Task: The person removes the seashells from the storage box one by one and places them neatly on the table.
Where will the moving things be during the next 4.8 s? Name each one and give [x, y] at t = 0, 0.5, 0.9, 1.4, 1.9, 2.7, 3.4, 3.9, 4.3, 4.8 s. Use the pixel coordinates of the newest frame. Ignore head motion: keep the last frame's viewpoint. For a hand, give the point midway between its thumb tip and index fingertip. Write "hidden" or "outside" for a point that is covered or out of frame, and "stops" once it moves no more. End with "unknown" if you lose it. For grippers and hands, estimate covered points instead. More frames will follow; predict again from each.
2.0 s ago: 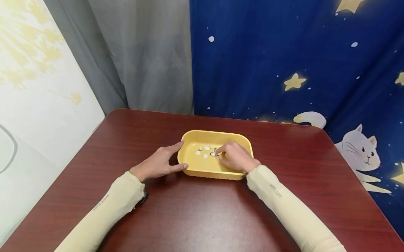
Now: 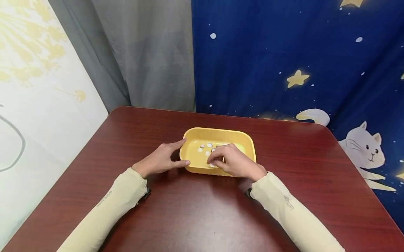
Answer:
small white-grey seashell: [212, 165] [204, 177] [197, 186] [193, 190] stops
right hand: [206, 165] [198, 178] [193, 186] [190, 190] [190, 189] [203, 156] [206, 152] [203, 154] [207, 157] [212, 158]

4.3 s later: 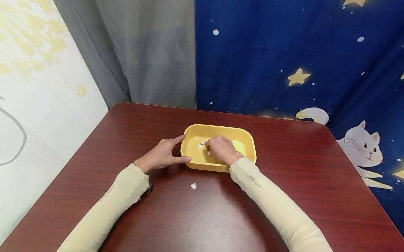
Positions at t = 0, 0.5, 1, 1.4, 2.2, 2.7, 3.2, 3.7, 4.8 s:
small cream seashell: [210, 153] [212, 153] [215, 154] [216, 154] [213, 165] [208, 176] [206, 184] stops
right hand: [208, 153] [212, 155] [212, 154] [212, 156] [210, 167] [204, 179] [201, 185] stops

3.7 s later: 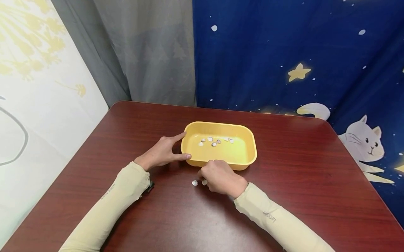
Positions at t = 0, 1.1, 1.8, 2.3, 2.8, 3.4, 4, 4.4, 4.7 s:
right hand: [199, 183] [200, 182] [203, 166] [213, 149] [213, 145] [212, 147] [215, 149] stops

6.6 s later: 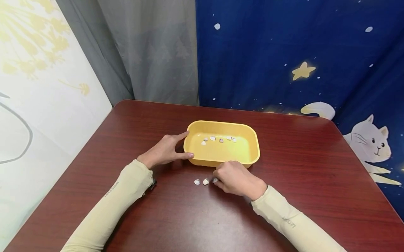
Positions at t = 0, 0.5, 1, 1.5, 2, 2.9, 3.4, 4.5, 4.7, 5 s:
right hand: [214, 183] [211, 183] [211, 182] [215, 172] [227, 151] [231, 140] [232, 142] [231, 142] [232, 143] [234, 143]

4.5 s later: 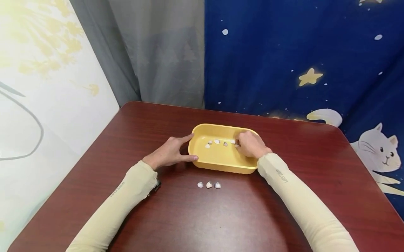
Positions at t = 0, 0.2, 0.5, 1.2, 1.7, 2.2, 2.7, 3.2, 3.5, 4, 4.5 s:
small white seashell: [237, 146] [238, 146] [241, 147] [237, 155] [235, 160] [231, 168] [222, 181] [205, 191] [202, 191] stops
right hand: [236, 146] [237, 146] [239, 147] [234, 158] [232, 162] [228, 170] [215, 186] [200, 192] [198, 193] [197, 193] [201, 181]

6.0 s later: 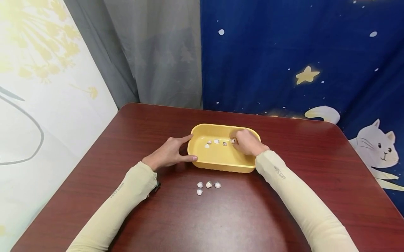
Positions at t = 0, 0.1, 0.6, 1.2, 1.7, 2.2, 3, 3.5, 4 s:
small white seashell: [233, 141] [234, 141] [233, 143] [232, 147] [233, 151] [232, 156] [223, 174] [213, 188] [210, 192]
right hand: [232, 143] [232, 144] [234, 146] [229, 147] [230, 152] [228, 156] [218, 176] [207, 191] [204, 196]

